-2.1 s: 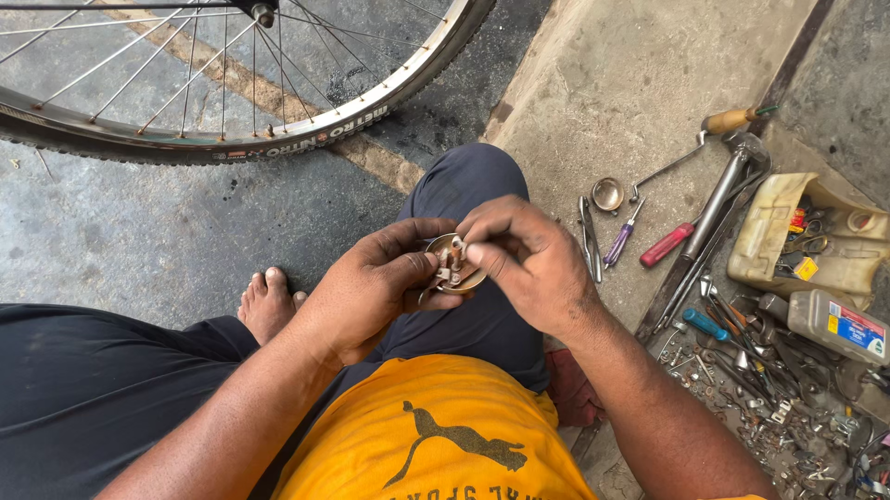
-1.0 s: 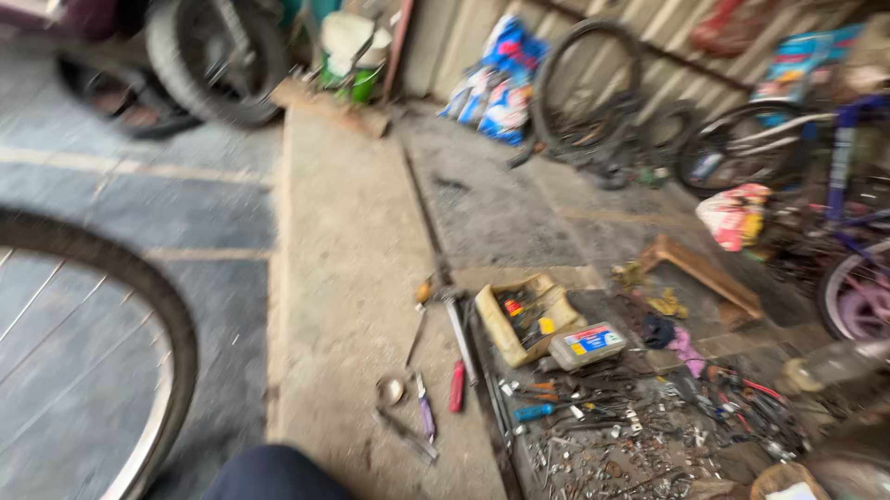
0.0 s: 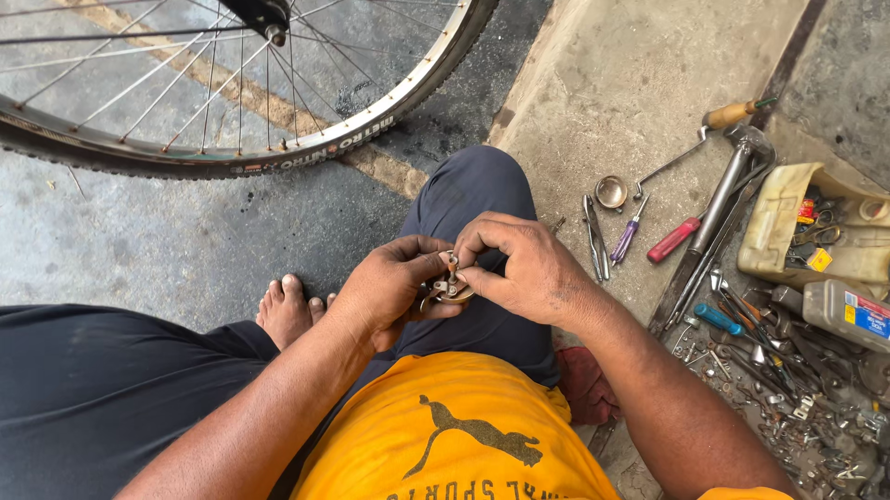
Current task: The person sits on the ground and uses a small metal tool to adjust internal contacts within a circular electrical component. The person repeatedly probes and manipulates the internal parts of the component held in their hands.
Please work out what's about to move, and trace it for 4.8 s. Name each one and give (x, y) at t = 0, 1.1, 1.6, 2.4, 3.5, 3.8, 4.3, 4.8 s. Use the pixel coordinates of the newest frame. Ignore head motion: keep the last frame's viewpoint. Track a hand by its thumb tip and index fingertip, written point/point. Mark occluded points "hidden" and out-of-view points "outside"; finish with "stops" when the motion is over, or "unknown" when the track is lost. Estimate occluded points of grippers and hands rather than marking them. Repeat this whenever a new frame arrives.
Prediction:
round metal bell-like mechanism: (451, 281) (468, 281) (474, 282) (477, 286) (473, 285) (480, 293) (483, 315) (489, 317)
left hand: (446, 251)/(455, 257) (456, 260)/(464, 256) (467, 266)/(470, 264) (471, 267)/(483, 263) (468, 273)/(469, 268) (479, 280)/(481, 275) (482, 299)/(496, 296) (485, 302)/(498, 298)
right hand: (467, 273)/(472, 262) (486, 279)/(494, 268) (495, 282)/(500, 272) (518, 249)/(518, 240) (491, 282)/(486, 266) (497, 283)/(496, 272) (500, 304)/(498, 292) (528, 301)/(518, 288)

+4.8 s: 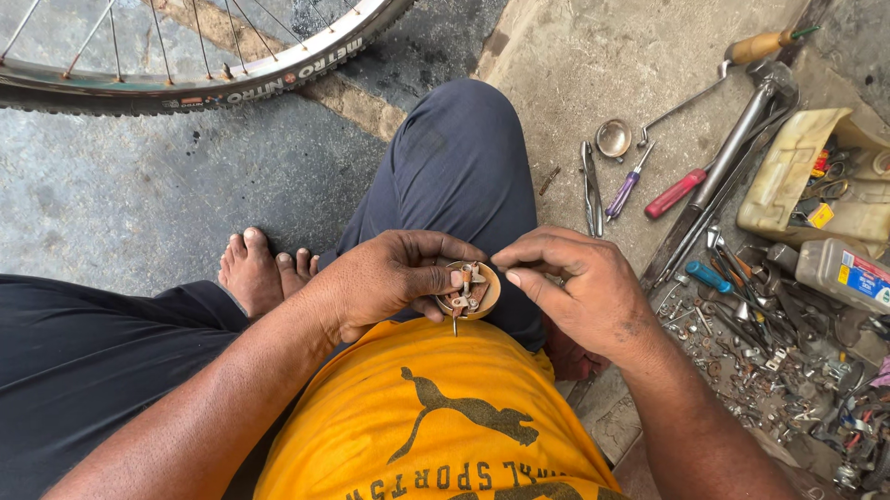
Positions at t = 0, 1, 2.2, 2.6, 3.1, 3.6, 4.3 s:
round metal bell-like mechanism: (469, 289) (458, 256) (453, 256) (448, 250) (439, 253) stops
purple-handled screwdriver: (627, 187) (638, 175) (499, 255) (499, 247) (494, 247) (508, 249) (594, 208)
left hand: (464, 274)/(479, 266) (447, 241)/(457, 230) (445, 240)/(459, 232) (442, 231)/(454, 225) (433, 231)/(435, 230) stops
right hand: (513, 274)/(502, 258) (619, 187)/(640, 178) (516, 274)/(496, 241) (514, 265)/(496, 234) (512, 268)/(495, 243) (511, 266)/(496, 242) (594, 233)/(595, 213)

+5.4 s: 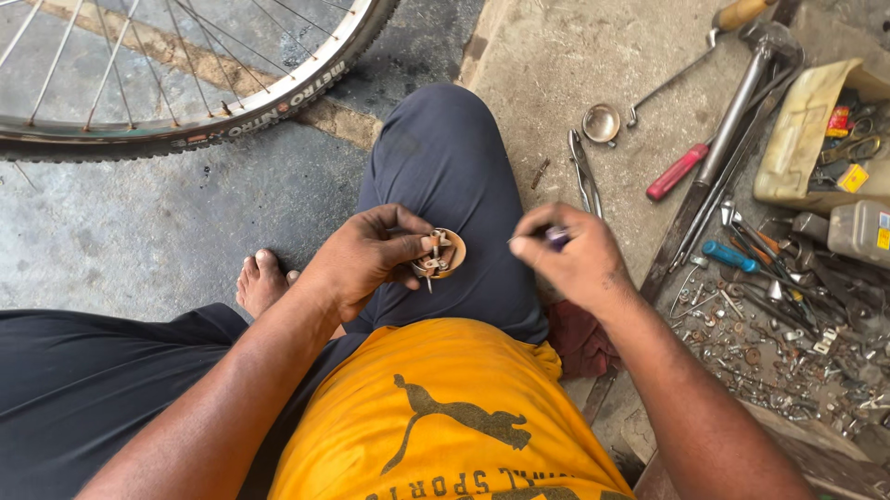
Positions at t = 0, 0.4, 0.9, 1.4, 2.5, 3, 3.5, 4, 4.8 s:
round metal bell-like mechanism: (438, 254) (436, 259) (435, 261) (433, 238) (412, 216) (407, 231) (382, 252) (369, 262) (361, 272)
purple-handled screwdriver: (555, 236) (459, 238) (457, 239) (530, 228) (558, 303) stops
small thin metal strip: (540, 174) (540, 174) (540, 174) (540, 174) (536, 181) (451, 216) (406, 246) (389, 269) (388, 261)
left hand: (428, 238)/(428, 237) (433, 243)/(430, 243) (432, 245)/(430, 243) (421, 225)/(421, 222) (393, 209)/(394, 203) (388, 219)/(389, 212) (361, 238)/(362, 228) (349, 250)/(351, 239) (342, 260)/(344, 246)
right hand: (519, 246)/(525, 239) (450, 258)/(457, 243) (458, 257)/(468, 248) (536, 238)/(534, 195) (548, 184)/(547, 177) (479, 219)/(482, 205) (426, 249)/(427, 238) (410, 273)/(405, 265) (406, 276)/(400, 267)

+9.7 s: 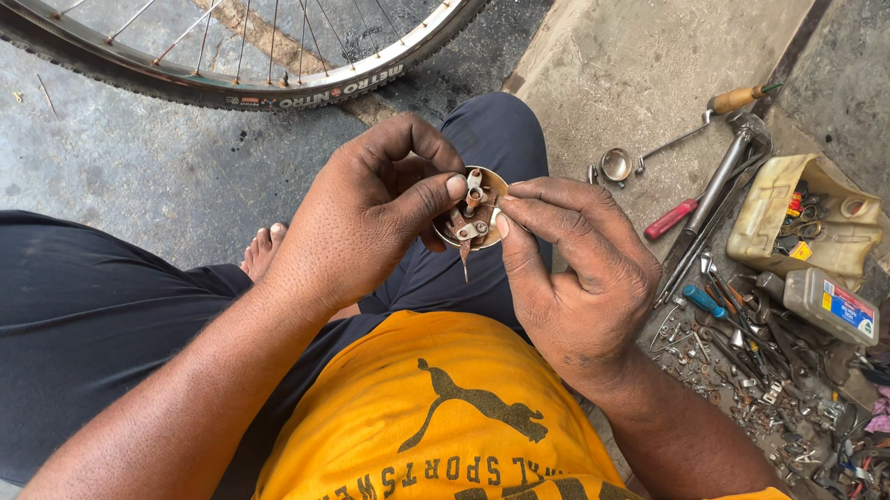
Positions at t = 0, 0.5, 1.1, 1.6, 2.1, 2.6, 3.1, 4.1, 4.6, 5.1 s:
round metal bell-like mechanism: (471, 208) (475, 205) (472, 209) (438, 224) (476, 199) (461, 198) (454, 208) (471, 209) (461, 202) (444, 190)
small thin metal strip: (494, 204) (499, 194) (531, 211) (520, 202) (542, 189) (507, 193) (492, 203) (507, 200) (514, 197) (494, 185)
left hand: (458, 182)/(454, 176) (453, 190)/(452, 175) (450, 193)/(450, 180) (423, 199)/(419, 200) (459, 177)/(452, 171) (438, 175)/(429, 164) (431, 183)/(421, 177) (449, 183)/(441, 178) (444, 179)/(433, 172) (433, 172)/(417, 168)
right hand: (504, 220)/(512, 201) (509, 210)/(513, 194) (554, 217)/(558, 201) (545, 208)/(547, 189) (561, 204)/(579, 179) (529, 210)/(552, 186) (507, 230)/(526, 205) (516, 224)/(534, 201) (527, 213)/(543, 193) (514, 203)/(530, 191)

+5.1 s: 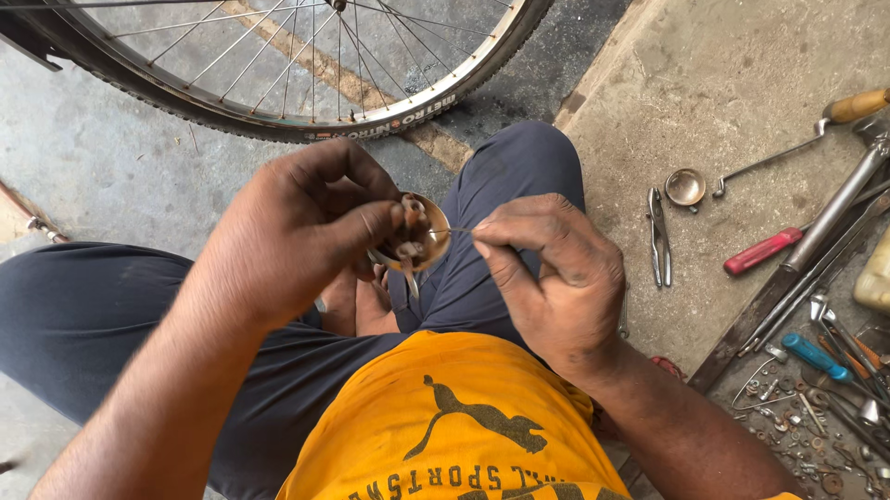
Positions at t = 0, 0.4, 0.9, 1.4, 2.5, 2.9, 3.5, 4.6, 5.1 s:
round metal bell-like mechanism: (412, 233) (382, 240) (166, 363) (176, 499) outside outside (228, 491) outside outside
small thin metal strip: (453, 231) (421, 233) (186, 343) (157, 484) (190, 492) (196, 495) (214, 470) outside outside
left hand: (397, 218)/(388, 213) (362, 218)/(358, 208) (129, 364)/(127, 322) outside/(164, 477) outside/(211, 499) outside/(210, 495) outside/(222, 479) outside outside
right hand: (478, 247)/(486, 237) (438, 247)/(443, 234) (227, 338)/(212, 334) (188, 466)/(165, 469) (208, 482)/(187, 485) (213, 479)/(195, 482) (221, 461)/(213, 460) outside outside

